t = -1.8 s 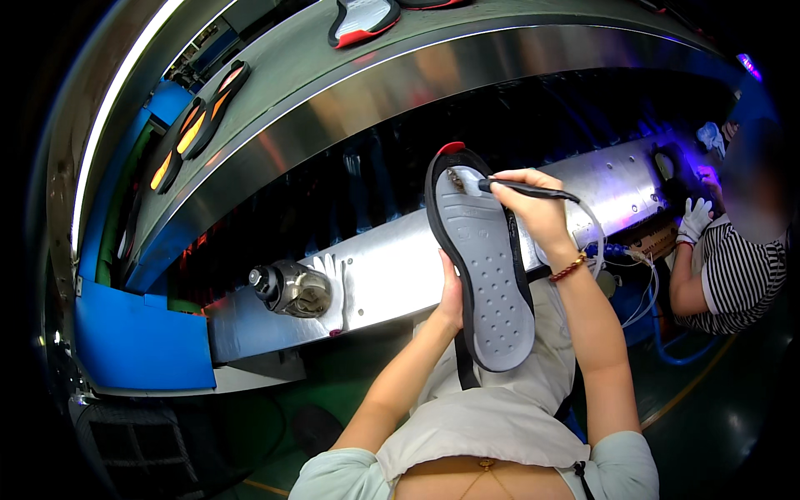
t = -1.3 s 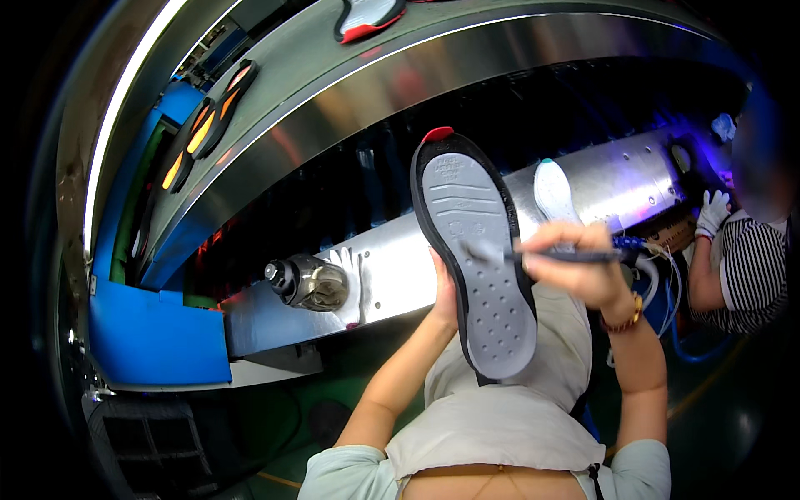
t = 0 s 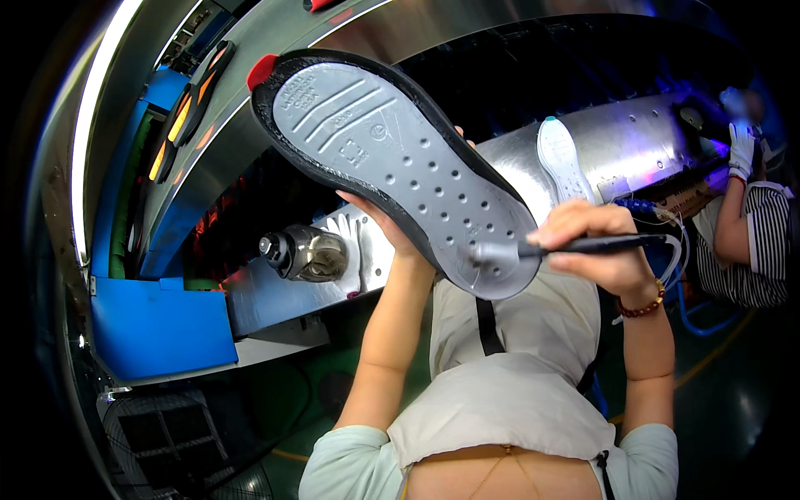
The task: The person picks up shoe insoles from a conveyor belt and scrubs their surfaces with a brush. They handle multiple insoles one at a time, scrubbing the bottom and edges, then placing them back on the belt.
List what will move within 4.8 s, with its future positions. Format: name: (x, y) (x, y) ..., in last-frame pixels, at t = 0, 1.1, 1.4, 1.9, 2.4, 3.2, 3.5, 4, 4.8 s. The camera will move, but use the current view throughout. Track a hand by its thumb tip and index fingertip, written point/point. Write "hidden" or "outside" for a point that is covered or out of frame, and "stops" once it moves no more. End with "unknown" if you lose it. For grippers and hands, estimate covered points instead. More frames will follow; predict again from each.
grey and black shoe sole with red toe tip: (398, 172) (531, 214) (525, 250) (513, 253) (494, 265) (408, 220) (122, 192) (124, 215) (124, 215)
grey and black shoe sole with red toe tip: (321, 4) (321, 4) (321, 4) (321, 4) (321, 4) (321, 4) (321, 4) outside (323, 54)
black-handled brush with hose: (562, 247) (584, 283) (601, 277) (603, 267) (634, 257) (625, 192) (613, 155) (614, 193) (620, 199)
left hand: (335, 197)/(416, 123) (467, 202)/(503, 211) (487, 222)/(509, 239) (420, 245)/(446, 251) (385, 251)/(425, 253) (365, 262)/(413, 239) (143, 242)/(141, 194) (297, 1)/outside (314, 153)/(320, 113)
right hand: (549, 268)/(547, 248) (575, 309)/(561, 298) (583, 297)/(567, 291) (601, 288)/(590, 277) (625, 280)/(614, 270) (621, 200)/(611, 174) (626, 159)/(616, 146) (621, 196)/(618, 186) (634, 202)/(628, 193)

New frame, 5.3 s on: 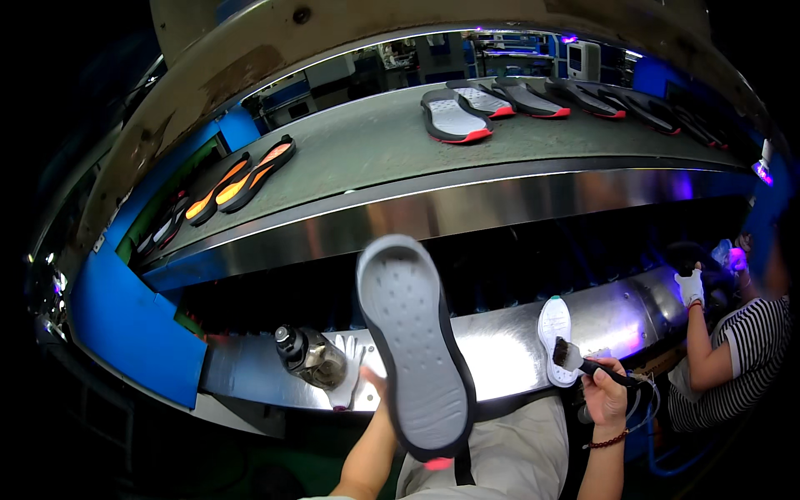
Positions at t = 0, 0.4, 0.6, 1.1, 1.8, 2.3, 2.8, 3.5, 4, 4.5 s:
grey and black shoe sole with red toe tip: (415, 350) (470, 359) (486, 376) (481, 364) (478, 379) (452, 344) (441, 334) (488, 287) (490, 288) (498, 290)
black-handled brush with hose: (592, 367) (534, 360) (523, 337) (513, 387) (526, 380) (531, 404) (546, 399) (526, 408) (527, 393) (528, 403)
left hand: (365, 378)/(425, 340) (421, 342)/(473, 332) (436, 344)/(491, 336) (436, 342)/(483, 334) (426, 344)/(466, 330) (391, 328)/(433, 302) (367, 312)/(402, 282) (403, 355)/(451, 325) (425, 334)/(460, 314) (429, 322)/(463, 310)
right hand: (597, 374)/(600, 358) (537, 367)/(533, 352) (527, 340)/(523, 329) (497, 383)/(498, 372) (515, 388)/(511, 373) (518, 423)/(515, 408) (543, 410)/(542, 397) (517, 419)/(521, 405) (523, 411)/(522, 395) (519, 419)/(518, 406)

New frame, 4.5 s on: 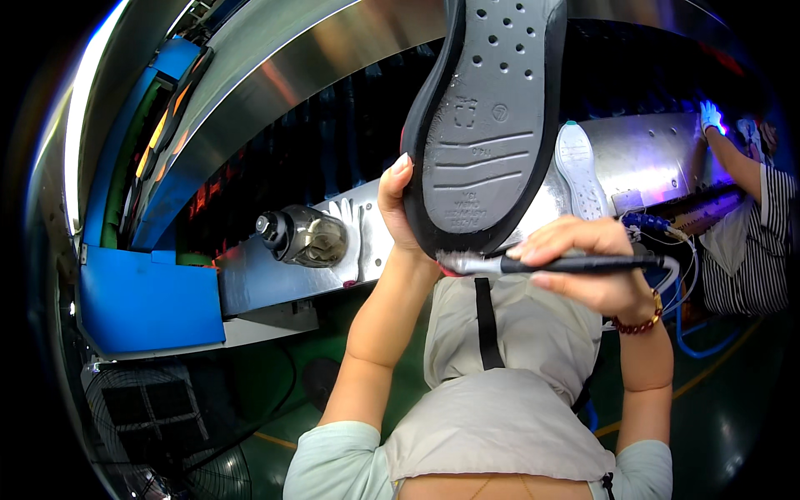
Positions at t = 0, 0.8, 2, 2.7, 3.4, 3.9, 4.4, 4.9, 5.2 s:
grey and black shoe sole with red toe tip: (485, 106) (542, 229) (531, 219) (521, 227) (476, 175) (520, 239) (490, 202) (453, 164) (462, 144)
black-handled brush with hose: (548, 264) (604, 260) (569, 153) (555, 235) (590, 271) (579, 254) (575, 316) (580, 294) (592, 266)
left hand: (398, 163)/(441, 139) (461, 213)/(490, 219) (467, 184)/(532, 187) (443, 183)/(509, 171) (383, 162)/(447, 121) (443, 196)/(499, 184) (414, 178)/(471, 149) (355, 166)/(405, 116) (342, 166)/(421, 110)
right hand: (538, 286)/(535, 268) (587, 285)/(573, 271) (553, 155)/(552, 144) (530, 242)/(525, 220) (566, 293)/(563, 274) (578, 263)/(575, 249) (565, 329)/(562, 313) (570, 307)/(570, 293) (598, 285)/(596, 263)

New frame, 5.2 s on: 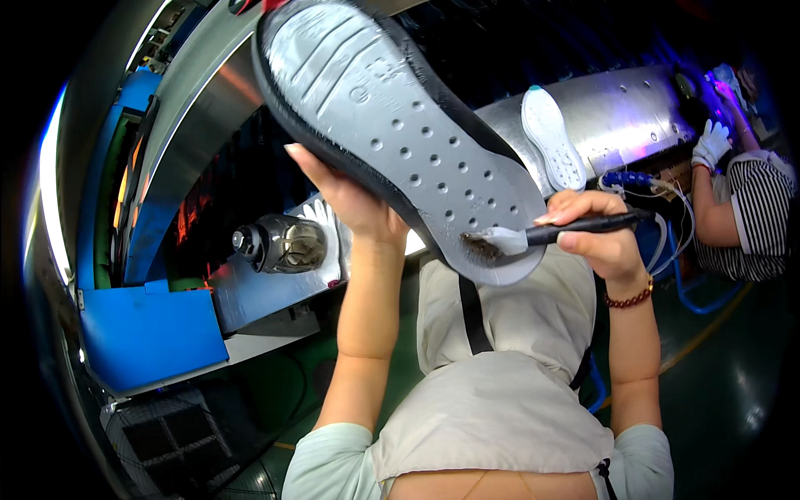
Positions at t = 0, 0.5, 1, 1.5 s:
grey and black shoe sole with red toe tip: (400, 131) (491, 136) (514, 238) (493, 251)
black-handled brush with hose: (552, 231) (534, 249) (573, 291) (581, 269)
left hand: (290, 174)/(354, 106) (390, 199)/(446, 171) (470, 213)/(493, 226) (436, 230)/(458, 237)
right hand: (562, 250)/(556, 227) (531, 268)/(522, 251) (564, 315)/(551, 311) (577, 286)/(568, 279)

